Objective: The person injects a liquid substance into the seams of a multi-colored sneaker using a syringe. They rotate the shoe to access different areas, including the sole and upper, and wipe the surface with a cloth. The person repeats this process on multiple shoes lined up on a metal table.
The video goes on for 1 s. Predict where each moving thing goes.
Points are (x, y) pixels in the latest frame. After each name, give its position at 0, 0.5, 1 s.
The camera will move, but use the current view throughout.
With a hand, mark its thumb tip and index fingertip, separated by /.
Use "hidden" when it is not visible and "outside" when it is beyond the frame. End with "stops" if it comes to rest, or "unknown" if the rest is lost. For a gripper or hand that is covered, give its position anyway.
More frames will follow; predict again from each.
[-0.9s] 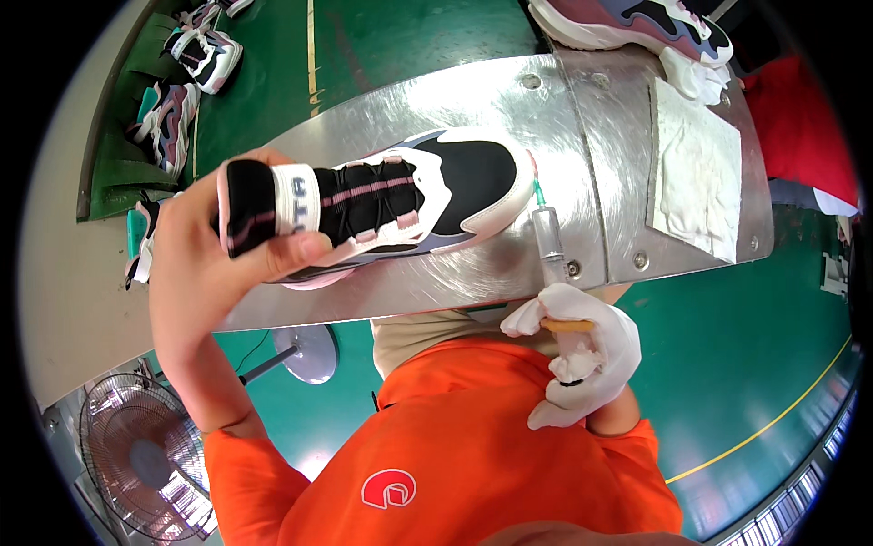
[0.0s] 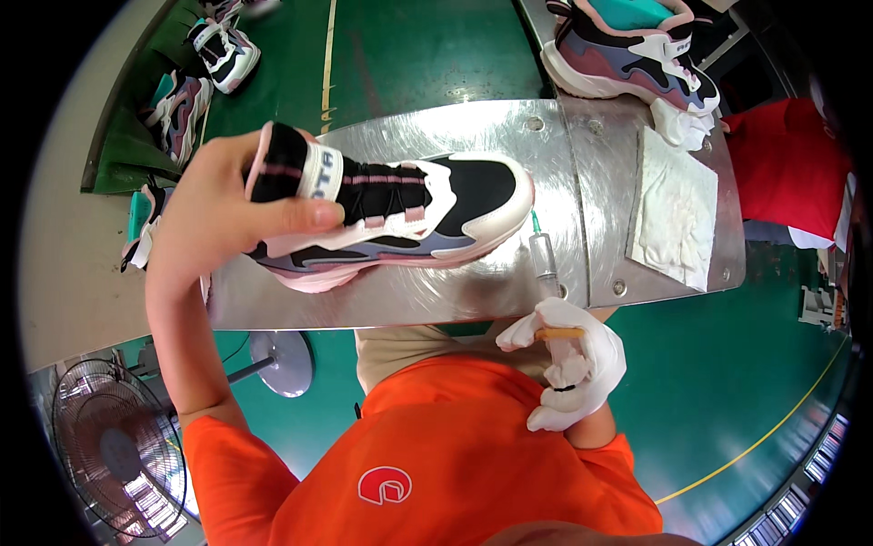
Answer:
black, white and pink sneaker: (393, 207) (400, 233) (322, 258)
syringe with green needle: (544, 263) (663, 263) (666, 264)
left hand: (327, 221)/(312, 163) (457, 210)/(478, 140) (344, 204)/(392, 89)
right hand: (515, 426)/(547, 379) (576, 357)/(648, 283) (686, 342)/(666, 275)

